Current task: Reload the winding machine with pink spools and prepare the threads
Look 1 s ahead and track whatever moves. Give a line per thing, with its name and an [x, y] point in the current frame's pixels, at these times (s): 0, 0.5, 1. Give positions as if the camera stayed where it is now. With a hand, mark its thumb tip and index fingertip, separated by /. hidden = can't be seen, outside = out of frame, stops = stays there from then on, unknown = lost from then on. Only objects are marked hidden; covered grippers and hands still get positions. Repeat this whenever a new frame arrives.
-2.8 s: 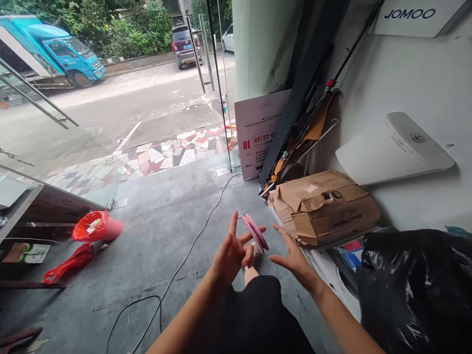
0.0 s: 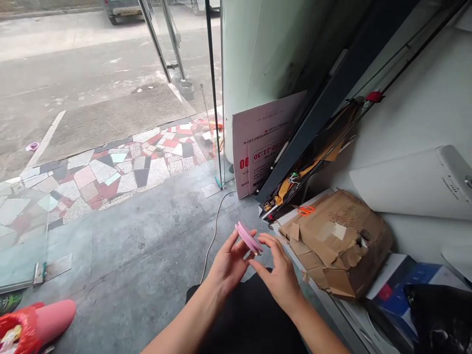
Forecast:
pink spool: [249, 238] [249, 223] [238, 208]
left hand: [240, 228]/[249, 232] [245, 221]/[238, 216] [236, 203]/[234, 207]
right hand: [257, 255]/[256, 239] [254, 224]/[254, 227] [251, 204]/[249, 214]

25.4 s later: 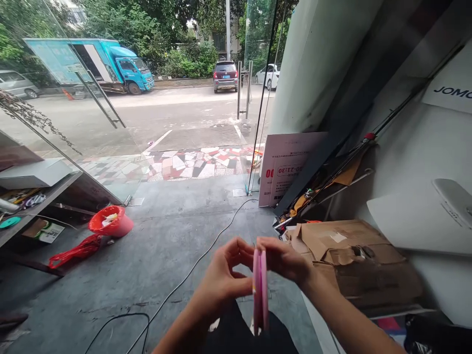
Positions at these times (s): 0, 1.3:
pink spool: [260, 290] [255, 304]
left hand: [264, 280]/[252, 259] [255, 289]/[244, 267]

